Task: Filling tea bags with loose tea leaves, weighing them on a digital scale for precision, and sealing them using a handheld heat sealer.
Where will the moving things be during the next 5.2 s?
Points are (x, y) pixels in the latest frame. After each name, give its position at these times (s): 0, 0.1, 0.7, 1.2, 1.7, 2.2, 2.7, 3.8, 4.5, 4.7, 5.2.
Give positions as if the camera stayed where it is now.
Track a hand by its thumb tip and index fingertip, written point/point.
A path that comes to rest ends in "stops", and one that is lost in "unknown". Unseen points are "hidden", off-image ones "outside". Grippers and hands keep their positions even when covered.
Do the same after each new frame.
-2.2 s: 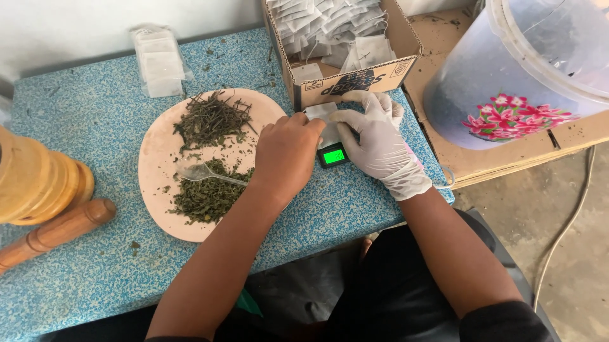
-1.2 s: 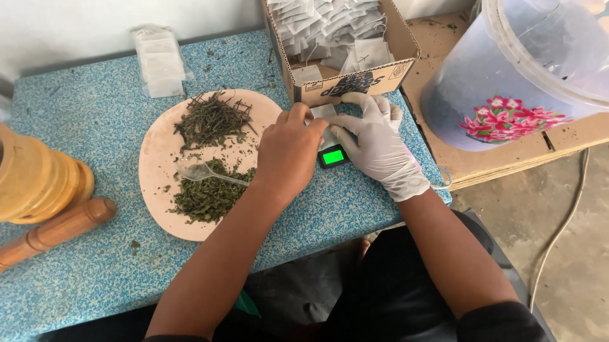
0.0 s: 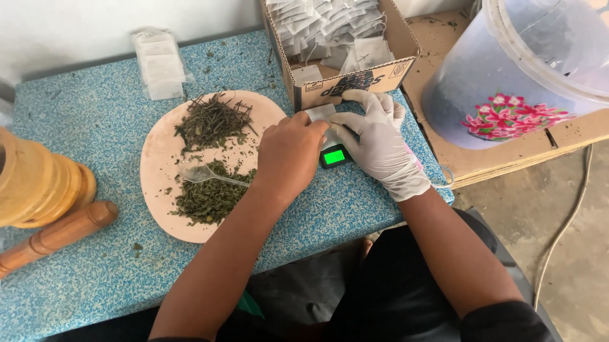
white tea bag with string: (325, 123) (325, 123) (325, 124) (324, 123) (325, 123) (329, 117) (296, 107) (195, 136) (197, 147) (205, 146) (206, 146)
clear plastic spoon: (218, 177) (218, 177) (218, 177) (218, 177) (218, 177) (218, 177) (218, 177) (234, 168) (233, 139) (229, 142) (229, 144)
left hand: (320, 138)/(321, 134) (318, 138)/(320, 134) (318, 140)/(319, 134) (318, 139)/(320, 133) (319, 139)/(318, 136) (315, 133)/(315, 120) (292, 118)/(274, 73) (200, 147)/(191, 148) (188, 149)/(191, 143) (196, 148)/(197, 141) (223, 162)/(197, 122)
right hand: (331, 129)/(333, 120) (331, 129)/(334, 119) (332, 130)/(335, 120) (331, 133)/(332, 120) (328, 136)/(331, 125) (331, 128)/(335, 124) (314, 122)/(310, 104) (258, 165)/(257, 159) (266, 130)/(263, 124) (264, 132)/(260, 128) (267, 137)/(260, 135)

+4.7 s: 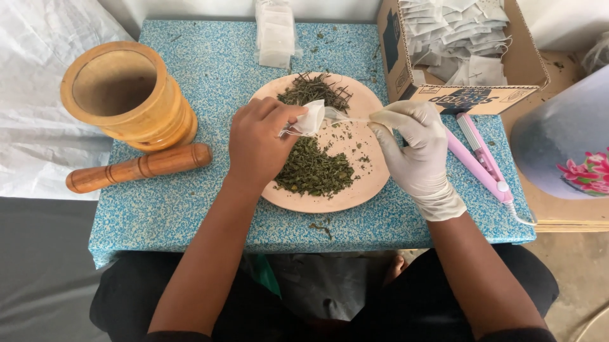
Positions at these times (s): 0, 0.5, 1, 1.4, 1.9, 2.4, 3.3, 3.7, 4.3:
white tea bag with string: (306, 119) (313, 118) (315, 131) (290, 122) stops
clear plastic spoon: (348, 120) (349, 121) (347, 126) (358, 112) (353, 122) (347, 124) (352, 130) (354, 129) (357, 127)
left hand: (296, 118)/(303, 112) (321, 138)/(317, 94) (321, 153)/(322, 107) (300, 141)/(298, 99) (301, 140)/(297, 101) (303, 134)/(289, 99) (305, 136)/(292, 104) stops
right hand: (374, 119)/(374, 115) (376, 125)/(372, 122) (368, 127)/(362, 128) (389, 112)/(383, 108) (379, 123)/(378, 116) (360, 127)/(363, 119) (365, 123)/(369, 117) (371, 118)/(373, 112) (373, 116)/(378, 110)

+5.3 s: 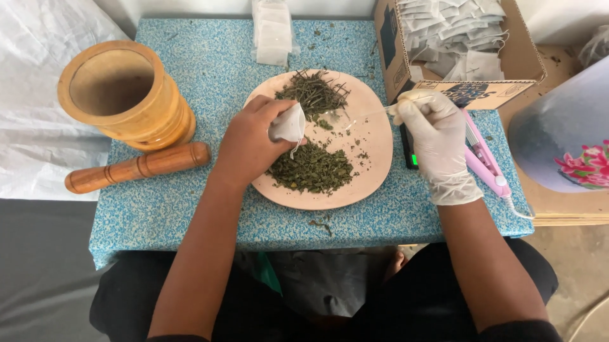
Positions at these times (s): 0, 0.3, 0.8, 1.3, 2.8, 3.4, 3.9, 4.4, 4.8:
white tea bag with string: (288, 124) (296, 129) (311, 130) (309, 121) (267, 97) (268, 97) (274, 102) stops
clear plastic spoon: (364, 115) (362, 115) (344, 126) (346, 127) (306, 123) (322, 130) (331, 139) (327, 137) (322, 129)
left hand: (297, 141)/(293, 104) (301, 141)/(302, 106) (315, 140)/(317, 104) (313, 133)/(312, 96) (285, 105)/(257, 69) (288, 106)/(259, 72) (292, 111)/(266, 77) stops
right hand: (398, 100)/(400, 95) (396, 103)/(401, 95) (360, 130)/(367, 121) (360, 135)/(368, 127) (322, 123)/(315, 119) (344, 125)/(340, 118) (360, 124)/(357, 117) (353, 123)/(350, 118) (353, 121)/(351, 115)

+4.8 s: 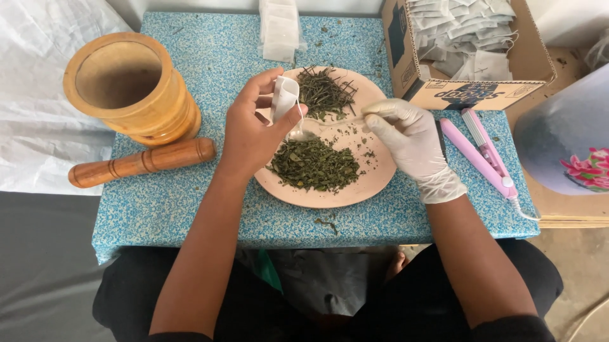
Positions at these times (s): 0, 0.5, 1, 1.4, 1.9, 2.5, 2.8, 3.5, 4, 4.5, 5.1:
white tea bag with string: (285, 99) (289, 100) (287, 98) (286, 98) (285, 96) (285, 96) (284, 95) (289, 96) (291, 97) (320, 109) (398, 99)
clear plastic spoon: (331, 126) (327, 128) (334, 119) (346, 115) (343, 114) (333, 114) (334, 118) (328, 125) (324, 131) (322, 130) (319, 129)
left hand: (304, 109)/(280, 73) (308, 109)/(286, 72) (307, 109)/(282, 70) (307, 109)/(282, 70) (306, 109)/(281, 69) (304, 108)/(279, 66) (302, 107)/(277, 64) (310, 115)/(279, 73) (311, 118)/(280, 74) (338, 126)/(316, 80) (392, 97)/(392, 83)
right hand: (363, 119)/(360, 112) (347, 132)/(346, 122) (354, 122)/(352, 114) (370, 113)/(369, 109) (367, 114)/(365, 108) (352, 123)/(347, 113) (353, 125)/(347, 118) (351, 127)/(348, 123) (352, 138)/(345, 133) (338, 143)/(336, 124) (384, 120)/(402, 91)

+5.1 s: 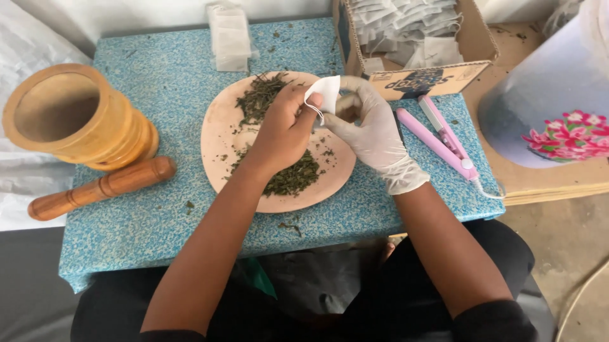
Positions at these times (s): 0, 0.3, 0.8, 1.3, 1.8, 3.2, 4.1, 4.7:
white tea bag with string: (324, 96) (346, 104) (373, 119) (371, 109) (374, 99) (368, 118) stops
left hand: (315, 95)/(318, 80) (341, 102)/(329, 73) (349, 119)/(364, 117) (360, 127)/(367, 120) (365, 127)/(372, 111) (354, 131)/(367, 123) (355, 131)/(371, 121) (364, 130)/(370, 122)
right hand: (313, 118)/(326, 87) (336, 115)/(354, 90) (373, 124)/(372, 115) (377, 116)/(390, 107) (372, 123)/(393, 104) (380, 120)/(376, 113) stops

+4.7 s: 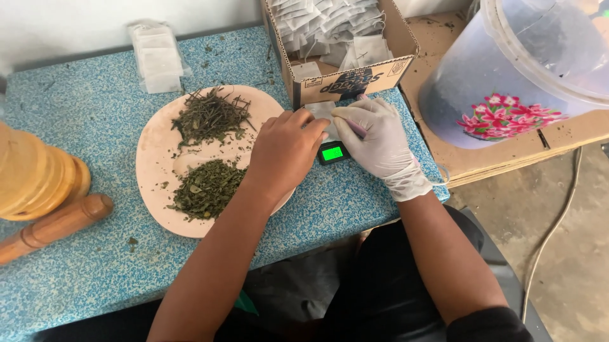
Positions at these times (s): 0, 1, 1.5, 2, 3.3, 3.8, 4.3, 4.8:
left hand: (321, 134)/(325, 125) (322, 135)/(326, 125) (319, 134)/(324, 125) (311, 132)/(320, 124) (312, 135)/(320, 123) (311, 134)/(318, 121) (312, 136)/(320, 122) (306, 136)/(313, 121)
right hand: (335, 121)/(334, 112) (342, 118)/(341, 107) (336, 121)/(337, 110) (333, 120)/(335, 112) (333, 122)/(333, 116) (334, 122)/(334, 116) (324, 132)/(328, 122) (326, 134)/(330, 128)

